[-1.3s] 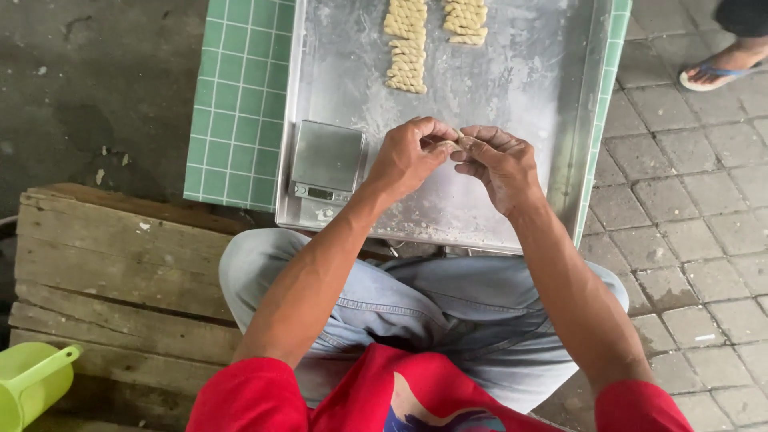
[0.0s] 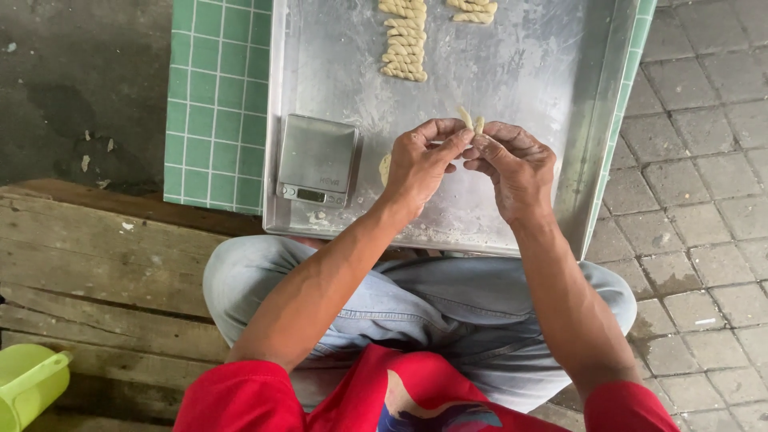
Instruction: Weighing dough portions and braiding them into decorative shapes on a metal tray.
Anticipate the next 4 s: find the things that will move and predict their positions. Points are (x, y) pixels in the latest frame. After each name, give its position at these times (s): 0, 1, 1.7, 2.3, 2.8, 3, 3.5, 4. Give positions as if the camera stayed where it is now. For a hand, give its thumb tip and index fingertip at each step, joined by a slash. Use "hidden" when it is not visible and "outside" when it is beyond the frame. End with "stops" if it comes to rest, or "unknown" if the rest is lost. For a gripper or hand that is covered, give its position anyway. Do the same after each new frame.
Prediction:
left hand: (472, 133)/(470, 132) (465, 130)/(445, 112) (468, 123)/(457, 97) (469, 120)/(462, 122) (460, 118)/(454, 106) (463, 114)/(458, 109) (460, 114)/(442, 106) (468, 114)/(467, 106)
right hand: (479, 139)/(483, 134) (466, 141)/(474, 128) (476, 142)/(475, 129) (466, 145)/(474, 127) (469, 141)/(479, 115) (462, 147)/(473, 120) stops

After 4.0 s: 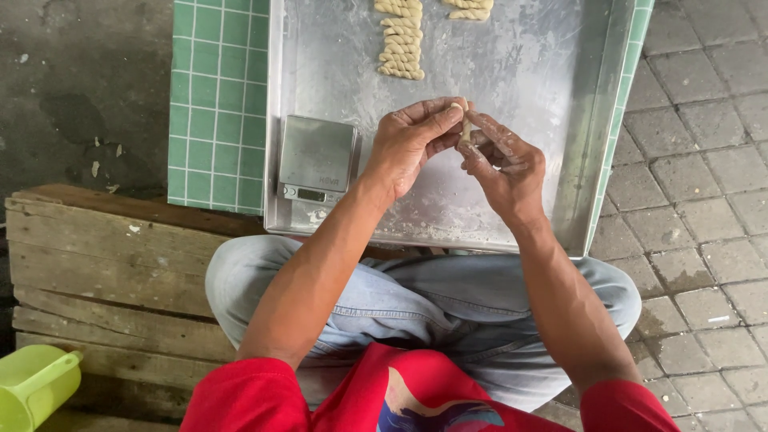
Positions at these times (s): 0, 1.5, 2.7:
left hand: (464, 112)/(463, 103) (460, 112)/(459, 101) (453, 125)/(448, 114)
right hand: (463, 145)/(473, 113) (461, 151)/(468, 112) (485, 140)/(491, 126)

